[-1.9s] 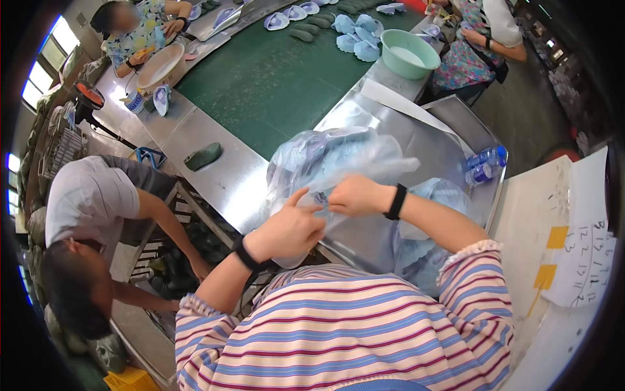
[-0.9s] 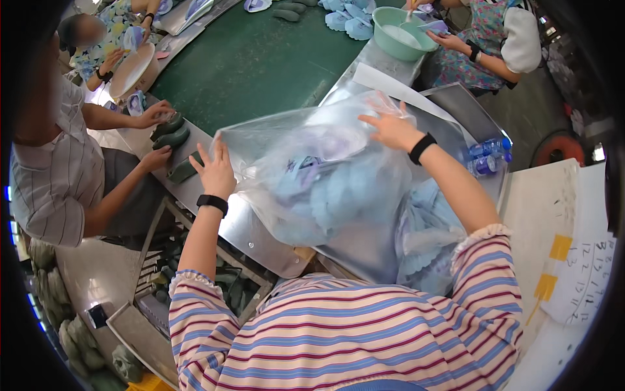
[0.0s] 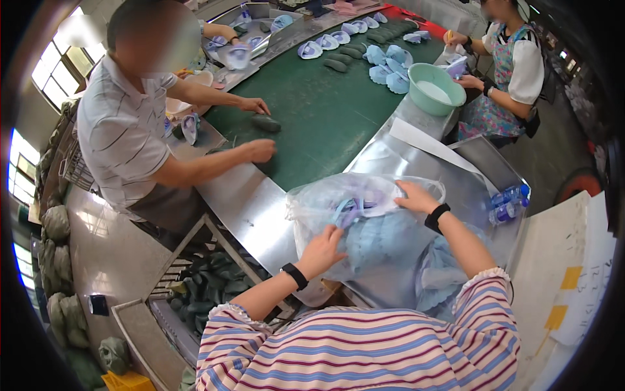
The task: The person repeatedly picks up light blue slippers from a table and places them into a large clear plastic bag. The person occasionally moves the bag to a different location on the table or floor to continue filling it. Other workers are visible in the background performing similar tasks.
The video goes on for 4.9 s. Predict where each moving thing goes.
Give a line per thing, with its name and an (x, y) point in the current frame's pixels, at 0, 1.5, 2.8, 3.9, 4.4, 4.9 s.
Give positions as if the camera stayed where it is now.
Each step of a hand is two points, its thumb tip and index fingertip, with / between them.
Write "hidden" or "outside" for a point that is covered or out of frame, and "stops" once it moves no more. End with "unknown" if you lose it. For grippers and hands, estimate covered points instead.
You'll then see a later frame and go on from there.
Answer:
large clear plastic bag: (361, 225) (350, 227) (376, 254) (376, 254) (376, 254) (349, 235)
light blue slipper upper: hidden hidden (354, 205) (298, 139) (335, 117) (335, 117)
light blue slipper upper: hidden hidden (383, 232) (338, 172) (376, 151) (376, 151)
left hand: (343, 254)/(341, 236) (345, 289)/(344, 287) (357, 217)/(346, 171) (272, 140)/(285, 131) (342, 238)/(348, 223) (306, 217)/(311, 207)
right hand: (397, 197)/(396, 186) (385, 248)/(349, 237) (403, 233)/(400, 196) (355, 189)/(355, 174) (369, 187)/(356, 181) (325, 221)/(329, 195)

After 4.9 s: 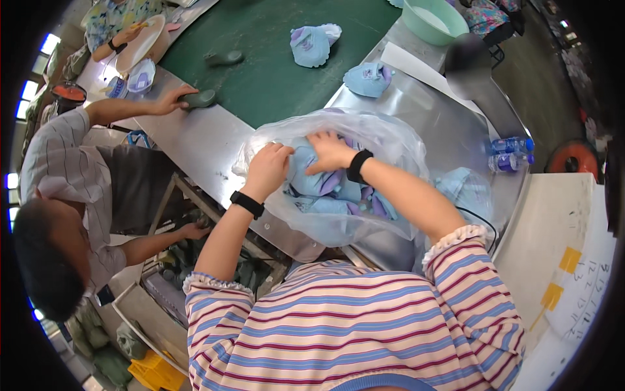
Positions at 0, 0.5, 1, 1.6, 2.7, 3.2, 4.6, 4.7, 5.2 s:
large clear plastic bag: (337, 176) (343, 173) (327, 171) (327, 171) (333, 179) (348, 177) (348, 177) (351, 176) (371, 188)
bunch of light blue slipper uppers: hidden (373, 188) (355, 163) (328, 119) hidden hidden hidden hidden hidden
light blue slipper upper: hidden hidden hidden hidden (333, 180) (320, 191) (339, 51) stops
left hand: (287, 165)/(291, 152) (300, 167)/(304, 149) (352, 186)/(353, 149) (326, 131)/(323, 112) (267, 240)/(273, 200) (286, 198)/(286, 186) (309, 175)/(316, 167) (310, 183)/(315, 170) (335, 184)/(326, 154)
right hand: (310, 167)/(311, 134) (399, 189)/(387, 180) (380, 166)/(360, 144) (347, 114)/(337, 102) (340, 190)/(331, 163) (342, 198)/(326, 170) (350, 207)/(341, 190) (355, 210)/(347, 189) (361, 231)/(351, 225)

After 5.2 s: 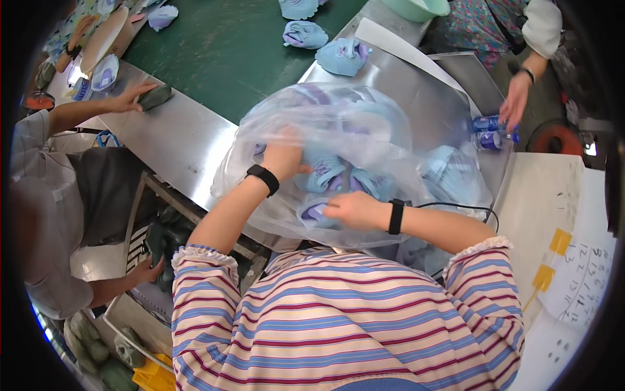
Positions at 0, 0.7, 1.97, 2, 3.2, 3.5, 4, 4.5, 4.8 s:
large clear plastic bag: (322, 161) (322, 161) (322, 161) (322, 161) (322, 161) (322, 161) (322, 161) (318, 156) (314, 150)
bunch of light blue slipper uppers: (312, 156) (303, 144) (300, 32) stops
light blue slipper upper: hidden hidden (352, 91) (350, 103) (244, 141) (284, 117) (239, 85) (148, 26) (148, 26)
light blue slipper upper: hidden (462, 143) (462, 143) (462, 143) (459, 90) (456, 197) (377, 235) stops
left hand: (309, 168)/(299, 136) (302, 151)/(297, 119) (304, 94)/(317, 79) (309, 107)/(318, 90) (223, 160)/(231, 141) (247, 120)/(260, 109) (219, 93)/(227, 87) (229, 43)/(237, 46) (307, 172)/(313, 145)
right hand: (340, 216)/(329, 211) (352, 197)/(338, 185) (364, 106)/(369, 86) (360, 113)/(364, 94) (472, 102)/(474, 92) (467, 183)/(456, 171) (388, 229)/(379, 222) (326, 184)/(313, 170) (329, 105)/(322, 83)

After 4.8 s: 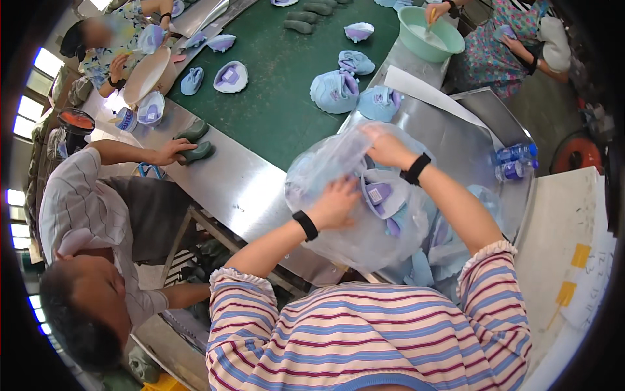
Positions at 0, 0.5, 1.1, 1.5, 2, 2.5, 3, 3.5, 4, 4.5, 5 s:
light blue slipper upper: hidden (334, 178) (329, 200) (311, 186) (392, 100) (383, 109) stops
light blue slipper upper: hidden hidden (364, 210) (379, 200) (349, 93) (390, 79) stops
light blue slipper upper: hidden hidden hidden hidden hidden (345, 155) (332, 187) (323, 91) (328, 69) stops
light blue slipper upper: hidden hidden hidden hidden (381, 207) (381, 207) (381, 207) (381, 207) (384, 208) (355, 191) (328, 176)
light blue slipper upper: hidden hidden hidden hidden hidden hidden (365, 160) (367, 171) (413, 174) (414, 207) (396, 181)
left hand: (349, 214)/(354, 190) (318, 198)/(316, 162) (303, 199)/(307, 183) (298, 189)/(297, 168) (337, 180)/(340, 166) (334, 169)/(331, 160) (317, 173)/(330, 167) (304, 121)/(305, 102) (371, 211)/(381, 193) (333, 200)/(344, 185) (296, 181)/(307, 166)
right hand: (367, 153)/(359, 133) (344, 175)/(341, 164) (346, 202)/(338, 183) (386, 200)/(379, 185) (406, 94)/(393, 94) (369, 165)/(355, 150) (383, 189)/(365, 165) (400, 193)/(389, 187) (414, 166)/(415, 151) (429, 205)/(419, 190) (413, 152)/(399, 138)

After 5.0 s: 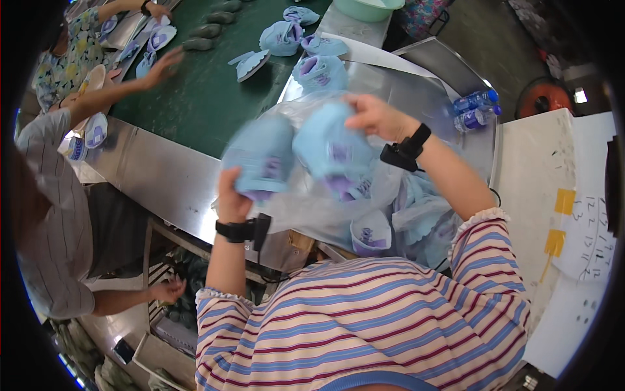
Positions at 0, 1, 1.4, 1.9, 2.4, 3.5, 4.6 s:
large clear plastic bag: (312, 181) (312, 181) (312, 181) (312, 181) (312, 181) (323, 157) (312, 164)
light blue slipper upper: (260, 156) (138, 71) (138, 71) (138, 71) (138, 71) hidden hidden
light blue slipper upper: (334, 149) (264, 57) stops
light blue slipper upper: hidden (307, 148) (298, 190) (320, 168) (238, 111) (128, 72) hidden
light blue slipper upper: hidden (354, 186) (357, 168) (339, 173) (324, 167) hidden hidden
light blue slipper upper: hidden hidden hidden hidden hidden (338, 128) (311, 162)
left hand: (231, 168)/(243, 150) (301, 154)/(318, 169) (290, 187)/(283, 169) (314, 170)/(316, 165) (242, 135)/(251, 129) (308, 162)/(316, 138) (302, 160)/(302, 154)
right hand: (348, 113)/(334, 102) (325, 160)/(317, 150) (372, 174)/(362, 142) (346, 182)/(331, 124) (340, 182)/(333, 155) (345, 111)/(341, 95) (341, 141)/(328, 129)

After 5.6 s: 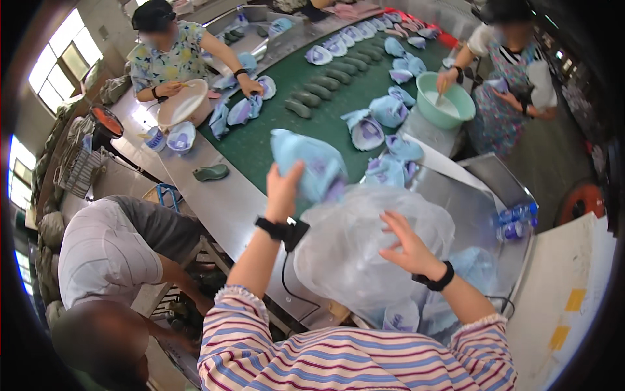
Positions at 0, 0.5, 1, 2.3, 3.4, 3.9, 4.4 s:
large clear plastic bag: (371, 249) (368, 246) (361, 250) outside hidden hidden outside
light blue slipper upper: (311, 166) (229, 97) (229, 97) hidden hidden hidden hidden
left hand: (300, 164)/(295, 158) (302, 175)/(297, 158) (314, 231)/(314, 203) (398, 280)/(408, 278) outside outside (437, 360)/(445, 357)
right hand: (382, 255)/(383, 219) (432, 241)/(443, 210) (401, 266)/(393, 250) unknown

